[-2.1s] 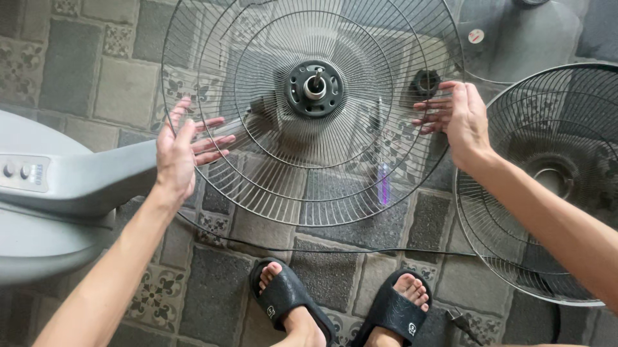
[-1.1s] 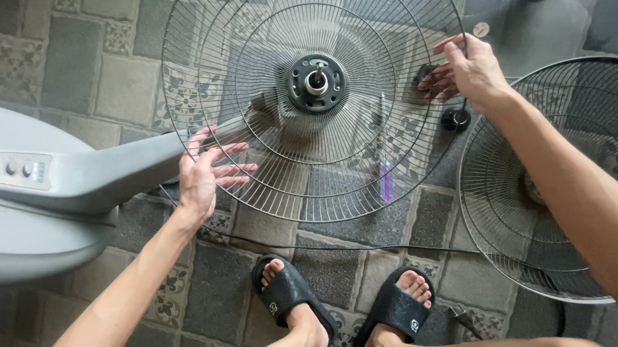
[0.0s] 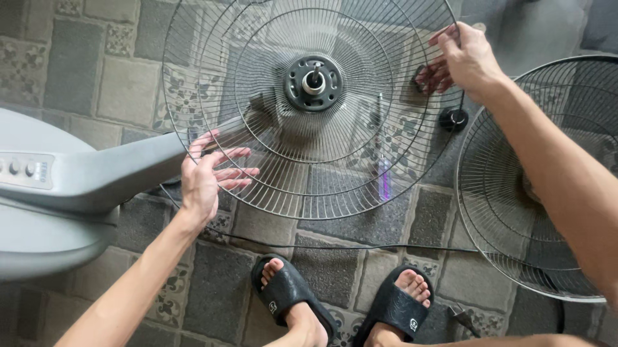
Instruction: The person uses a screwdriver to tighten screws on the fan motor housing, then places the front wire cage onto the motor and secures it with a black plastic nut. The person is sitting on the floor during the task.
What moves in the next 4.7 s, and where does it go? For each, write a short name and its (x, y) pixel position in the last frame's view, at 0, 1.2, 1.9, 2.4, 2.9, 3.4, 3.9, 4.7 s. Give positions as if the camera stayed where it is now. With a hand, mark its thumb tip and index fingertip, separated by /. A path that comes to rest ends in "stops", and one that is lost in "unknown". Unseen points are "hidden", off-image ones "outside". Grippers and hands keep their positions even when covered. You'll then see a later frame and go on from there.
left hand: (219, 148)/(216, 131) (192, 115)/(203, 98) (192, 117)/(207, 102) (194, 118)/(208, 105) (195, 118)/(204, 112) (189, 106)/(178, 78) (180, 78)/(184, 61) (197, 100)/(192, 79)
right hand: (443, 34)/(433, 41) (329, 101)/(330, 58) (314, 93)/(318, 70) (367, 58)/(368, 27) (449, 23)/(444, 19) (453, 73)/(449, 60) (450, 89)/(453, 88) (445, 74)/(433, 71)

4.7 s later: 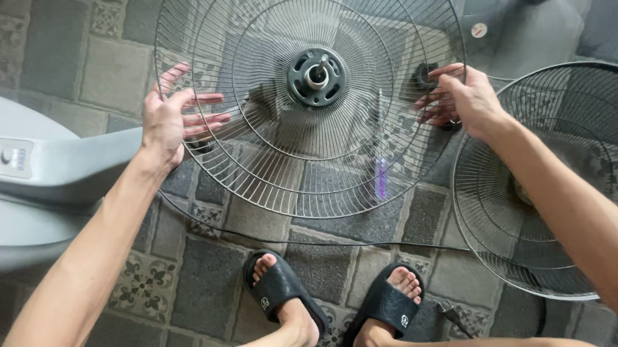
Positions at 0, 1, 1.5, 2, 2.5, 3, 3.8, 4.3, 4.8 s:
left hand: (190, 91)/(184, 67) (172, 99)/(194, 96) (163, 90)/(193, 87) (154, 41)/(173, 31) (160, 35)/(172, 23) (192, 97)/(183, 70) (194, 98)/(185, 69) (187, 75)/(182, 42) (181, 65)/(171, 29)
right hand: (445, 76)/(433, 73) (459, 43)/(445, 43) (468, 55)/(454, 46) (444, 115)/(445, 100) (424, 146)/(430, 132) (430, 157)/(427, 149) (454, 107)/(450, 87) (455, 119)/(454, 99) (441, 138)/(447, 116)

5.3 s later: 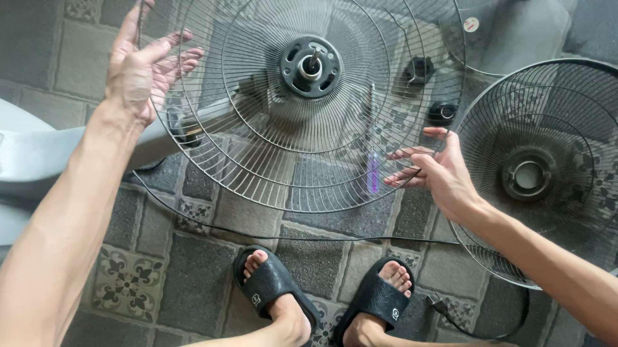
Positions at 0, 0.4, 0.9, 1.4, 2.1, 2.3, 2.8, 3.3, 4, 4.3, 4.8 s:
left hand: (166, 40)/outside (163, 37)/outside (159, 28)/outside (162, 20)/outside (165, 25)/outside (165, 31)/outside (186, 36)/outside (293, 83)/(293, 46) (292, 96)/(288, 52) (295, 96)/(289, 48) (309, 78)/(297, 53)
right hand: (417, 154)/(426, 129) (410, 157)/(421, 135) (404, 162)/(416, 141) (402, 164)/(414, 145) (404, 164)/(417, 144) (408, 157)/(420, 136) (435, 102)/(468, 63) (302, 85)/(304, 53) (307, 79)/(310, 55) (316, 83)/(316, 52) (325, 64)/(333, 65)

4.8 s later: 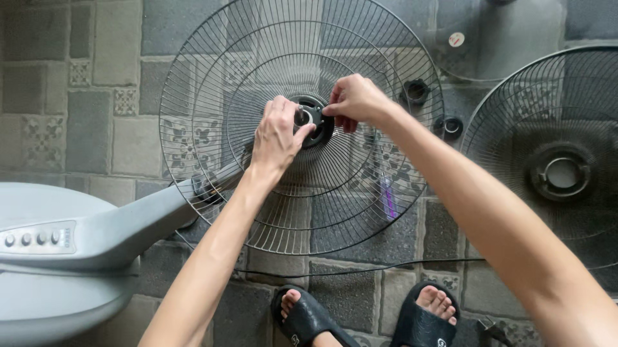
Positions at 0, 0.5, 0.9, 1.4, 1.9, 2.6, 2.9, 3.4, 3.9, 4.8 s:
left hand: (311, 127)/(296, 108) (314, 127)/(301, 112) (311, 125)/(297, 110) (306, 127)/(294, 110) (311, 126)/(299, 109) (309, 123)/(295, 109) (311, 124)/(296, 110) (310, 125)/(297, 108) (281, 162)/(272, 131) (281, 143)/(278, 124)
right hand: (324, 110)/(334, 109) (326, 115)/(334, 116) (315, 99)/(327, 107) (307, 99)/(319, 109) (313, 99)/(326, 110) (318, 131)/(329, 144) (318, 131)/(326, 143) (317, 128)/(326, 140) (297, 135)/(296, 105) (297, 130)/(300, 106)

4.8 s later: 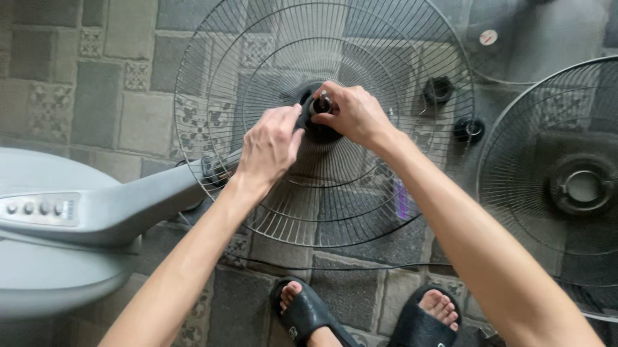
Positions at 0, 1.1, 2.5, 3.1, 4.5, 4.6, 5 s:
left hand: (298, 131)/(295, 111) (299, 93)/(287, 88) (314, 113)/(309, 93) (325, 115)/(315, 94) (314, 175)/(305, 133) stops
right hand: (315, 119)/(319, 94) (312, 119)/(321, 92) (329, 115)/(334, 88) (337, 112)/(354, 114) (442, 106)/(451, 65) (439, 106)/(445, 65) (444, 97)/(456, 69)

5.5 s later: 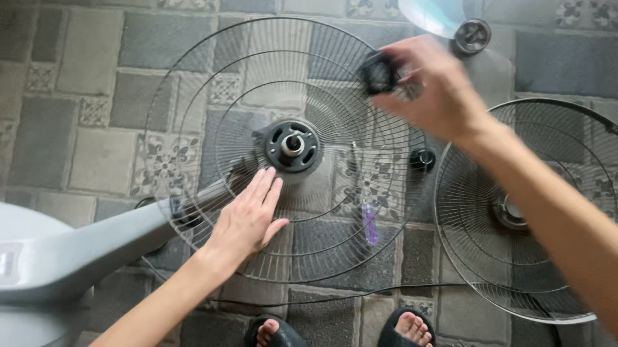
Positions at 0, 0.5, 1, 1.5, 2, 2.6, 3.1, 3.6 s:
black plastic lobed nut: (378, 74) (299, 136) (300, 143) (297, 145) (291, 148) stops
left hand: (285, 221)/(276, 179) (289, 220)/(277, 178) (290, 223)/(278, 181) (289, 200)/(270, 161) (289, 166)/(273, 143) (287, 165)/(272, 139) (279, 159)/(275, 134) (284, 160)/(272, 139)
right hand: (377, 101)/(385, 58) (303, 158)/(291, 116) (301, 163)/(290, 127) (302, 164)/(299, 117) (305, 161)/(307, 140) (305, 159)/(306, 142) (307, 157)/(310, 141) (307, 148)/(299, 128)

